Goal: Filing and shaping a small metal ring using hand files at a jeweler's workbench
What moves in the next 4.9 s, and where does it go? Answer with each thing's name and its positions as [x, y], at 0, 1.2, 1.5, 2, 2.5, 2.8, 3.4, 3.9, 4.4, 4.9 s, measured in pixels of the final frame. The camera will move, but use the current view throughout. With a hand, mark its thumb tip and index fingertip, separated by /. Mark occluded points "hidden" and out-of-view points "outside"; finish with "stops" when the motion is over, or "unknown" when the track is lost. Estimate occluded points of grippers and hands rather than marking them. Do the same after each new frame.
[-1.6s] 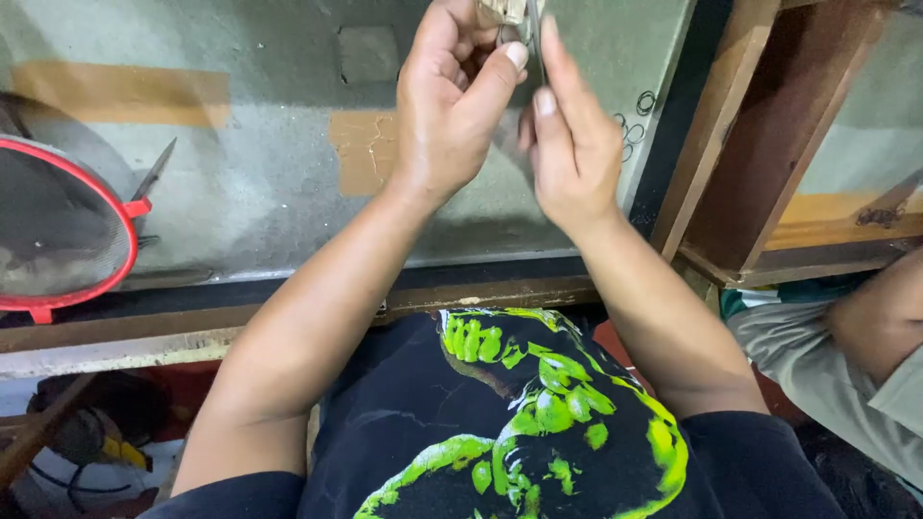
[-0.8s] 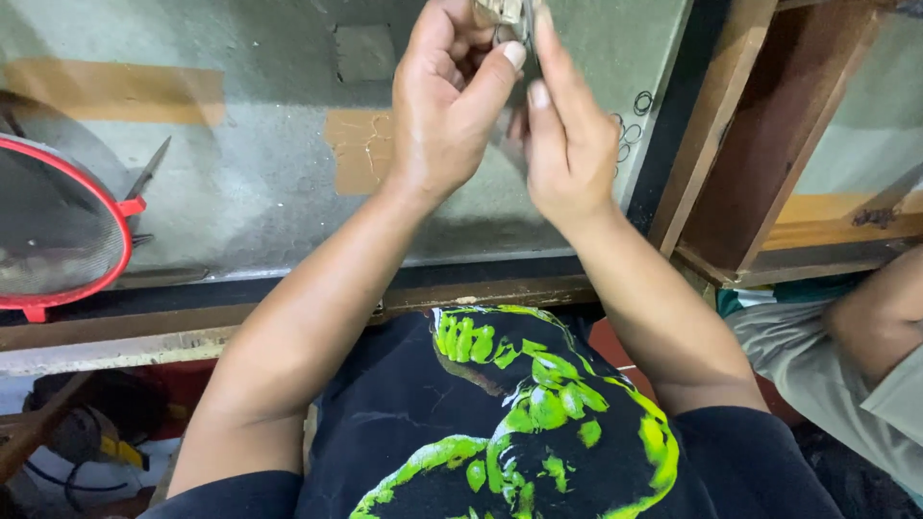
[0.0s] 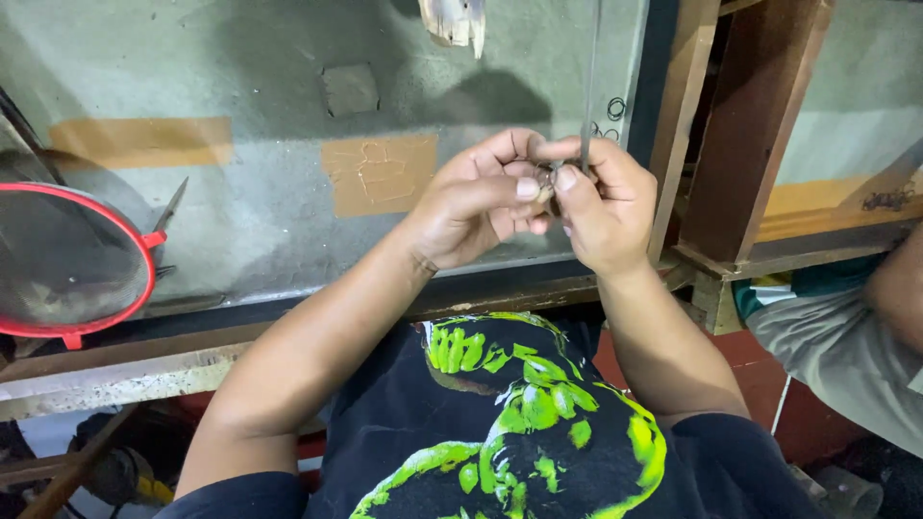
flat steel hand file: [590, 79] [514, 50] [498, 42] [484, 41] [483, 38] [501, 72] [507, 82] [491, 45] [520, 69] [512, 86]
small dark metal ring: [545, 180] [484, 73] [482, 63] [479, 62] [484, 67] [482, 62] [483, 61] [487, 66] [485, 63] [485, 58]
left hand: [537, 188]/[557, 150] [475, 71]/[471, 104] [474, 59]/[460, 101] [471, 60]/[472, 92] [476, 65]/[469, 96] stops
right hand: [568, 169]/[553, 146] [544, 130]/[531, 117] [525, 109]/[510, 103] [518, 107]/[508, 102] [512, 94]/[501, 91] [534, 144]/[524, 146] [542, 148]/[529, 149] [517, 88]/[507, 90] [548, 132]/[535, 135] [545, 145]/[534, 147]

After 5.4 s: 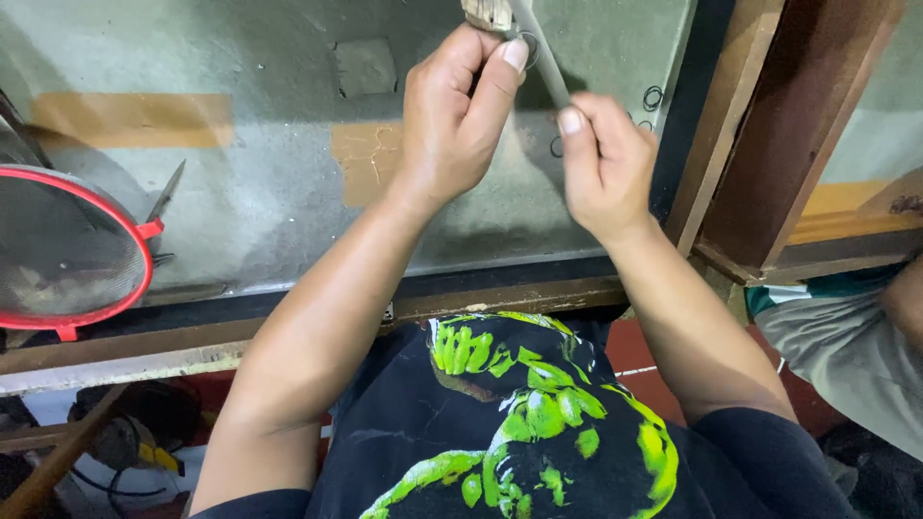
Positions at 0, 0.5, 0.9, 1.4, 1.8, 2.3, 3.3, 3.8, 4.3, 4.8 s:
flat steel hand file: [539, 49] [534, 41] [642, 79] [621, 103] [578, 86] [658, 128] [670, 165] [716, 184] [689, 229] [691, 251]
small dark metal ring: [524, 50] [522, 51] [560, 122] [545, 162] [504, 63] [582, 209] [600, 288] [594, 290] [584, 315] [585, 310]
left hand: [515, 53]/[503, 85] [516, 51]/[502, 88] [544, 121]/[559, 147] [555, 164]/[568, 195] [514, 75]/[523, 102] [580, 208]/[599, 234] [594, 292]/[608, 327] [597, 313]/[585, 308] [586, 323]/[590, 318] [572, 324]/[576, 311]
right hand: [570, 115]/[559, 118] [563, 101]/[548, 101] [616, 163]/[603, 154] [598, 193]/[590, 170] [596, 191]/[606, 142] [626, 210]/[612, 181] [608, 284]/[596, 275] [613, 302]/[619, 287] [587, 335]/[601, 310] [586, 332]/[602, 314]

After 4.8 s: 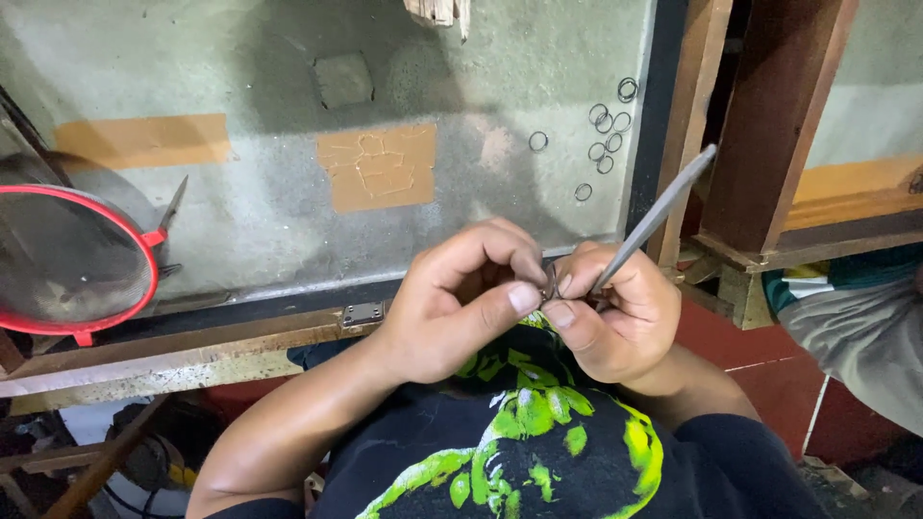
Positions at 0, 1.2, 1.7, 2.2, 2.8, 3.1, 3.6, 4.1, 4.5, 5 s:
flat steel hand file: [653, 218] [632, 181] [602, 194] [582, 169] [529, 108] [519, 106] [513, 95] [497, 26] [474, 25] [469, 18]
small dark metal ring: [549, 283] [539, 273] [531, 262] [507, 209] [465, 44] [465, 38] [464, 35] [460, 40] stops
left hand: [531, 292]/[536, 281] [510, 264]/[526, 272] [522, 261]/[535, 255] [512, 214]/[526, 229] [469, 54]/[472, 85] [467, 48]/[469, 80] [467, 43]/[465, 76] [464, 43]/[464, 76] stops
right hand: [556, 307]/[573, 289] [562, 284]/[568, 271] [547, 288]/[554, 273] [578, 263]/[584, 203] [559, 190]/[560, 142] [552, 180]/[548, 138] [551, 167]/[546, 129] [533, 105]/[527, 58] [525, 94]/[505, 54] [515, 79]/[494, 36]

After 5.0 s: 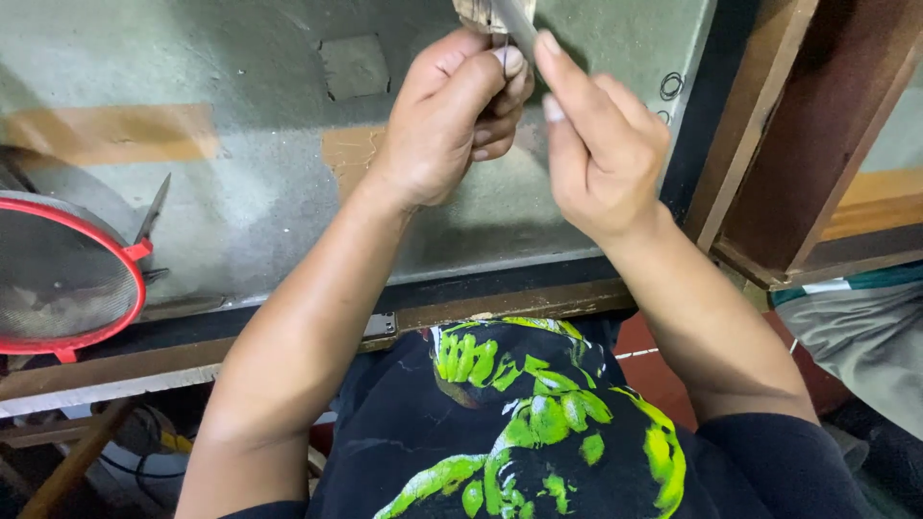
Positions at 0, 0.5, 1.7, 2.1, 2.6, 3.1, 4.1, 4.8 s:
flat steel hand file: [516, 22] [529, 18] [646, 228] [615, 223] [615, 208] [693, 208] [597, 131] [569, 118]
small dark metal ring: [506, 56] [505, 57] [589, 355] [608, 374] [605, 357] [590, 359] [558, 186] [516, 78]
left hand: [512, 55]/[502, 91] [510, 55]/[502, 95] [586, 370]/[621, 333] [603, 391]/[618, 362] [596, 368]/[610, 340] [583, 378]/[593, 370] [553, 179]/[568, 178] [515, 65]/[528, 79]
right hand: [561, 94]/[549, 50] [554, 74]/[554, 20] [601, 336]/[586, 323] [597, 358]/[581, 346] [626, 352]/[580, 336] [613, 350]/[589, 314] [623, 251]/[584, 201] [605, 201]/[600, 158]

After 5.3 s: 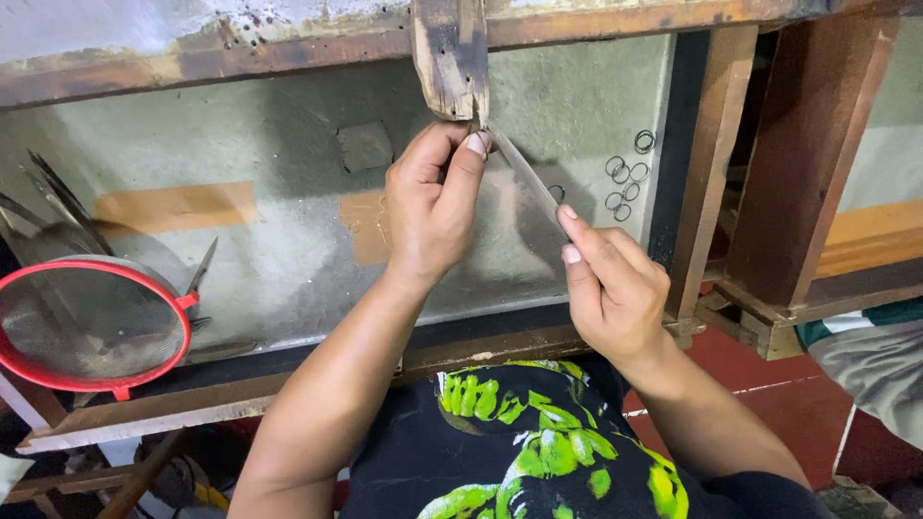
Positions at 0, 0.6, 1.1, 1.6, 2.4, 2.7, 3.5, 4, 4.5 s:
flat steel hand file: [526, 176] [503, 145] [489, 110] [478, 109] [604, 218] [608, 262] [589, 284] [569, 273] [547, 248]
small dark metal ring: [480, 138] [484, 140] [480, 134] [478, 135] [531, 318] [536, 370] [561, 421] [531, 361] [531, 343]
left hand: [474, 135]/[485, 152] [475, 134]/[480, 157] [478, 138]/[477, 159] [476, 137]/[475, 159] [522, 317]/[520, 311] [532, 374]/[528, 380] [573, 450]/[558, 442] [519, 371]/[523, 364] [534, 358]/[533, 337]
right hand: [574, 245]/[563, 214] [560, 220]/[543, 188] [548, 199]/[542, 168] [536, 199]/[527, 160] [552, 316]/[548, 300] [565, 351]/[549, 341] [569, 391]/[547, 374] [551, 355]/[541, 343] [565, 324]/[541, 322]

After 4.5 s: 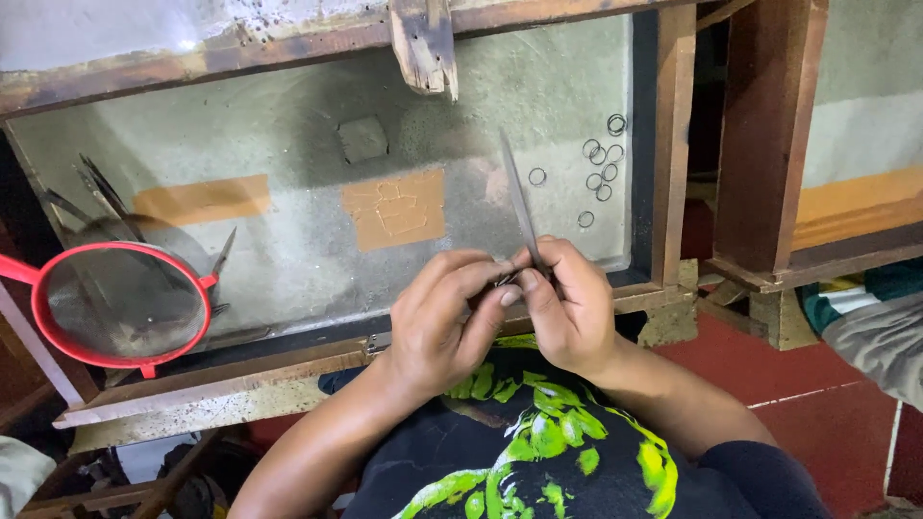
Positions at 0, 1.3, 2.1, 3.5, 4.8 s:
flat steel hand file: [519, 198] [537, 211] [501, 203] [508, 176] [510, 289]
small dark metal ring: [508, 280] [508, 277] [508, 259] [374, 193] [375, 196]
left hand: [509, 288]/[506, 268] [505, 281]/[508, 257] [500, 252]/[505, 244] [389, 184]/[389, 168] [390, 184]/[392, 171]
right hand: [539, 264]/[520, 267] [532, 266]/[521, 267] [522, 257]/[519, 265] [558, 196]/[558, 184] [566, 278]/[551, 272]

